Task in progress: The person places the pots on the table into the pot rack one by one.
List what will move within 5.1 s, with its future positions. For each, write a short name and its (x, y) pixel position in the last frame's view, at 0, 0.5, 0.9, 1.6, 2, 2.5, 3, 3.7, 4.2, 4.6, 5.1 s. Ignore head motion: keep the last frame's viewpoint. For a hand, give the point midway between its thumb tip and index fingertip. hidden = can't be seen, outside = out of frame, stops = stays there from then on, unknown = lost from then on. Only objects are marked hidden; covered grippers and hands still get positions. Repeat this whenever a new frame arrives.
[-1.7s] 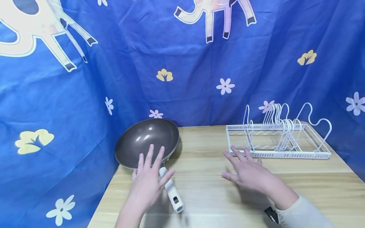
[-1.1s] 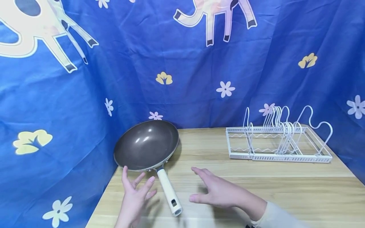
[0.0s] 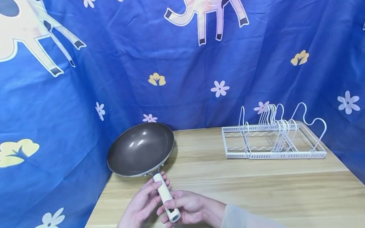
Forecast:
white frying pan with dark interior: (141, 151) (142, 150) (142, 151) (140, 148) (142, 145) (154, 136) (166, 128) (177, 122) (187, 115) (196, 109) (207, 102)
left hand: (152, 179) (153, 179) (154, 180) (158, 182) (162, 183) (169, 179) (178, 172) (190, 169) (200, 165) (207, 162) (217, 161)
right hand: (149, 204) (148, 207) (151, 206) (156, 213) (161, 217) (163, 207) (172, 200) (182, 194) (190, 191) (199, 191) (209, 190)

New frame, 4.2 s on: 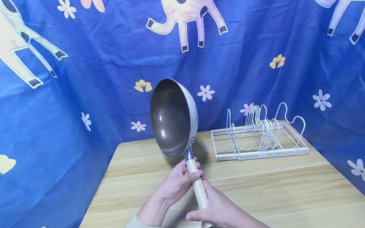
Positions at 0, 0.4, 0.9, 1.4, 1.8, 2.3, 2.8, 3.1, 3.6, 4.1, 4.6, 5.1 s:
white frying pan with dark interior: (175, 120) (183, 113) (192, 106) (216, 94) (236, 86) (257, 81) (256, 91) (254, 96) (251, 106) (249, 110) (246, 115) (246, 115)
left hand: (189, 169) (196, 165) (205, 163) (222, 161) (237, 159) (254, 156) (254, 158) (253, 160) (249, 163) (246, 165) (244, 166) (244, 168)
right hand: (180, 195) (189, 195) (198, 193) (212, 190) (224, 187) (239, 183) (240, 185) (239, 186) (236, 187) (234, 188) (232, 188) (231, 189)

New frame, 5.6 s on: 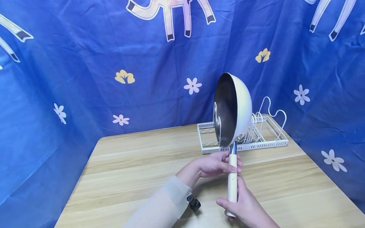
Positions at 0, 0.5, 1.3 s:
left hand: (229, 166) (225, 166) (224, 172)
right hand: (214, 188) (218, 191) (217, 197)

